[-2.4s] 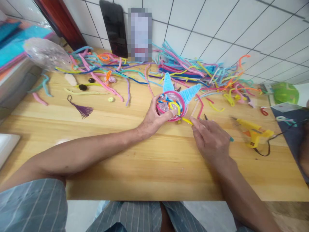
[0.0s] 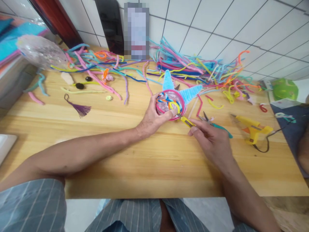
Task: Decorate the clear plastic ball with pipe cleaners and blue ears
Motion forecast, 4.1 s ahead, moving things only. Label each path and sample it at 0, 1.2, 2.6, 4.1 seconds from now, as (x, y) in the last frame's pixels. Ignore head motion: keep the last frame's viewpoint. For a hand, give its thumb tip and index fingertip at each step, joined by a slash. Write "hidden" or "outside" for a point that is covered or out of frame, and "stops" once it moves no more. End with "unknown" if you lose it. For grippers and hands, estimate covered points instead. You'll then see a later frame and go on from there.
yellow utility knife: (189, 124) (191, 124) (192, 124) (229, 123)
right hand: (193, 127)/(185, 122) (194, 128)/(187, 123) (197, 128)/(189, 120) (188, 123)/(191, 113)

